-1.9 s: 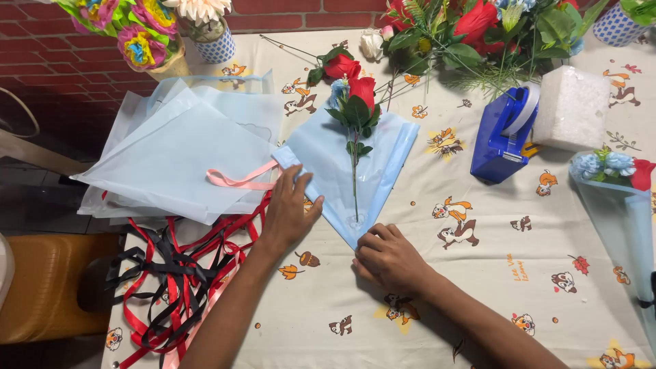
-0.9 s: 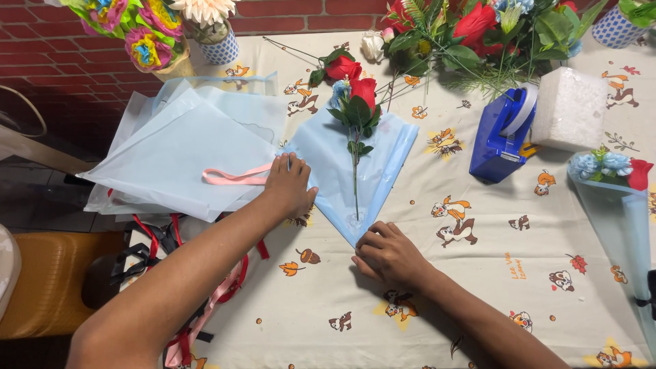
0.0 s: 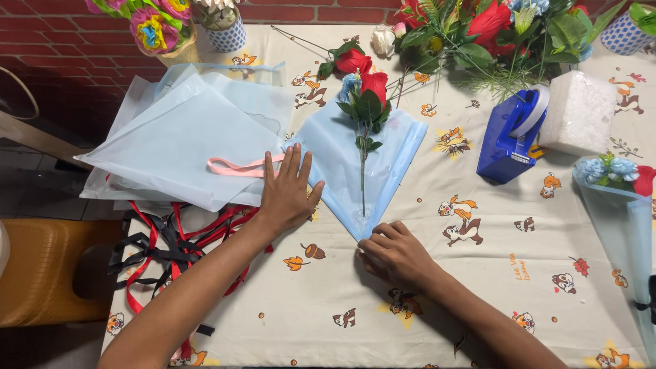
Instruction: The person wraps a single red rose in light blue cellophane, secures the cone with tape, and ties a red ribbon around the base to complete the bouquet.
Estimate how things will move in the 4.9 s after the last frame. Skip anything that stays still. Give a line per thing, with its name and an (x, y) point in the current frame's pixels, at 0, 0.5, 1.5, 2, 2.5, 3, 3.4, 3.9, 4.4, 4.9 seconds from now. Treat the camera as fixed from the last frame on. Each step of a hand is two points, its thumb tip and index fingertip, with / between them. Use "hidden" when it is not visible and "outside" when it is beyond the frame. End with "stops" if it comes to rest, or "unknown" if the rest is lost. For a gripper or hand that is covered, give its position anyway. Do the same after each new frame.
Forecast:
left hand: (324, 182)/(311, 155) (357, 263)/(364, 238) (351, 277)/(367, 242) stops
right hand: (362, 256)/(363, 249) (369, 245)/(370, 239) (366, 244)/(373, 245) (540, 167)/(549, 160) (518, 153)/(522, 153) (522, 152)/(520, 155) (524, 150)/(522, 152) (528, 151)/(525, 159) (520, 161)/(517, 175) (519, 163)/(514, 170)

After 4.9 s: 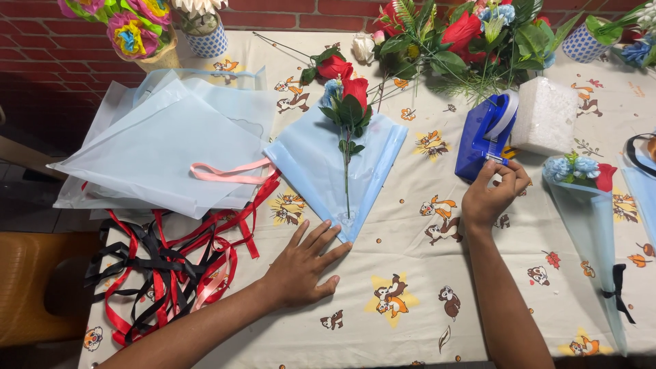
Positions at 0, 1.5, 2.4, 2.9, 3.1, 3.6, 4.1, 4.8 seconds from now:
left hand: (338, 280)/(351, 244) (337, 279)/(352, 245) (334, 284)/(351, 250) (335, 285)/(347, 255) (334, 285)/(352, 250) (334, 283)/(353, 248) (335, 285)/(354, 249) (334, 271)/(338, 236)
right hand: (494, 163)/(490, 170) (358, 231)/(355, 224) (349, 234)/(342, 224) (352, 237)/(340, 222) (353, 235)/(348, 218) (347, 237)/(351, 215) (351, 236)/(352, 221) (344, 247)/(354, 249)

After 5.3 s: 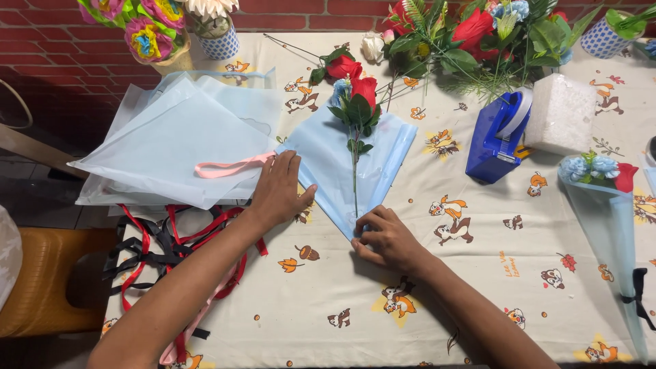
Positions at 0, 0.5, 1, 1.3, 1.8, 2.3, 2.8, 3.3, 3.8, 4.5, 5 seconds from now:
light blue cellophane wrapping sheet: (350, 172) (349, 174) (349, 174) (349, 174) (349, 174) (349, 175) (347, 174) (363, 166) (365, 164) (340, 194) (340, 192)
right hand: (350, 243)/(364, 249) (370, 224)/(371, 223) (510, 151)/(510, 153) (504, 149)/(503, 154) (506, 154)/(505, 168) (507, 172)/(508, 183) (413, 178)/(413, 175) (311, 159)/(301, 138) (310, 161)/(300, 145) (311, 169)/(296, 150) (318, 163)/(308, 145)

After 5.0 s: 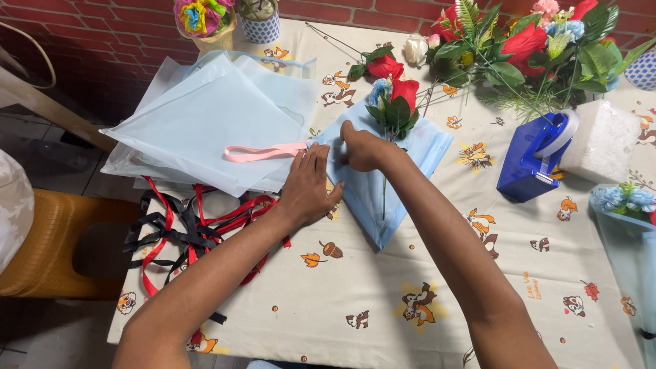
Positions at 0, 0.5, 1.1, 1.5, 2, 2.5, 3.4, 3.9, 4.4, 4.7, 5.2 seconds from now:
light blue cellophane wrapping sheet: (373, 193) (376, 191) (384, 172) (384, 161) (380, 157) (378, 163) (370, 168) stops
red rose sprig with leaves and small blue and pink flowers: (398, 109) (398, 109) (398, 109) (399, 110) (399, 109) (396, 108) (387, 100) (392, 97) (383, 99) (377, 99) (385, 99)
left hand: (341, 185)/(330, 149) (341, 186)/(332, 150) (343, 182)/(342, 156) (376, 198)/(389, 181) (406, 206)/(392, 187) (385, 220)/(385, 207) (377, 250)/(379, 245) (378, 263)/(379, 243) (375, 260)/(378, 240) (377, 256)/(377, 242) (376, 251)/(377, 245)
right hand: (353, 161)/(345, 142) (351, 159)/(347, 143) (452, 160)/(459, 157) (431, 164)/(452, 151) (422, 169)/(434, 150) (397, 177)/(404, 160) (382, 189)/(384, 162) (424, 130)/(418, 121) (411, 101)/(412, 103) (408, 95)/(409, 94) (388, 201)/(394, 189)

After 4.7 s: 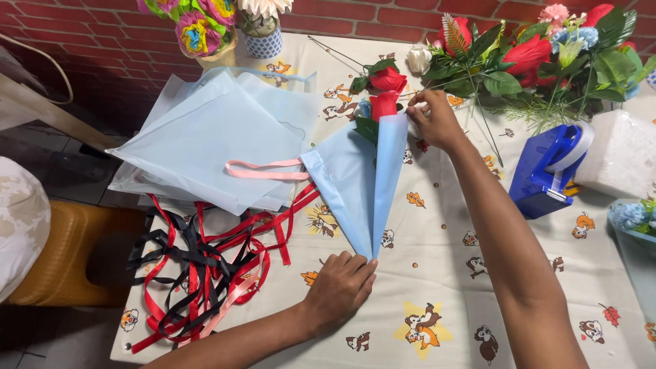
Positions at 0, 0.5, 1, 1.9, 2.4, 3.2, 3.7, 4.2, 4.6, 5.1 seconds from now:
light blue cellophane wrapping sheet: (362, 182) (365, 185) (363, 187) (382, 181) (383, 185) (382, 183) (380, 183) stops
red rose sprig with leaves and small blue and pink flowers: (377, 113) (384, 116) (384, 117) (392, 116) (389, 117) (391, 116) (389, 114) stops
left hand: (374, 278)/(375, 263) (374, 272)/(375, 266) (372, 272)/(364, 251) (383, 285)/(397, 282) (378, 284)/(377, 281) (375, 277)/(360, 242) (373, 275)/(361, 248) (371, 276)/(362, 268) (374, 279)/(363, 270) (377, 279)/(369, 275)
right hand: (409, 108)/(411, 106) (386, 220)/(393, 207) (376, 229)/(385, 210) (398, 213)/(390, 206) (380, 223)/(398, 202) (380, 224)/(402, 199) (378, 229)/(406, 203) (378, 227)/(408, 202) (373, 228)/(398, 205) (378, 228)/(402, 211)

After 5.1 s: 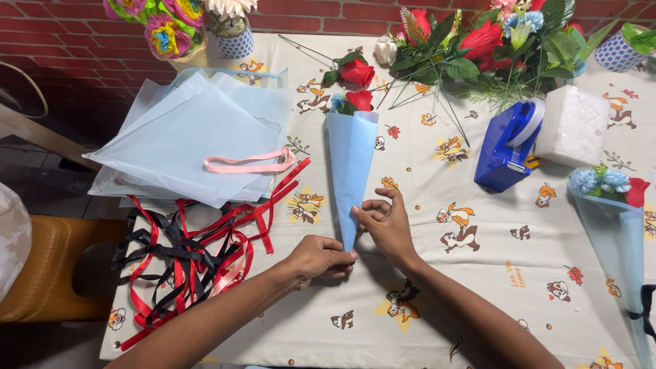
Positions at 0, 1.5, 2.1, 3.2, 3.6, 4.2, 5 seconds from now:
light blue cellophane wrapping sheet: (351, 169) (352, 173) (365, 179) (357, 195) (353, 198) stops
red rose sprig with leaves and small blue and pink flowers: (353, 104) (353, 105) (332, 126) (300, 153) (296, 157) stops
left hand: (357, 259)/(350, 257) (358, 266)/(352, 270) (334, 187)/(313, 159) (334, 196)/(324, 181) (337, 189)/(332, 187) (335, 194)/(331, 192) (340, 199)/(336, 193)
right hand: (354, 210)/(377, 193) (349, 234)/(360, 213) (403, 250)/(402, 234) (426, 241)/(418, 231) stops

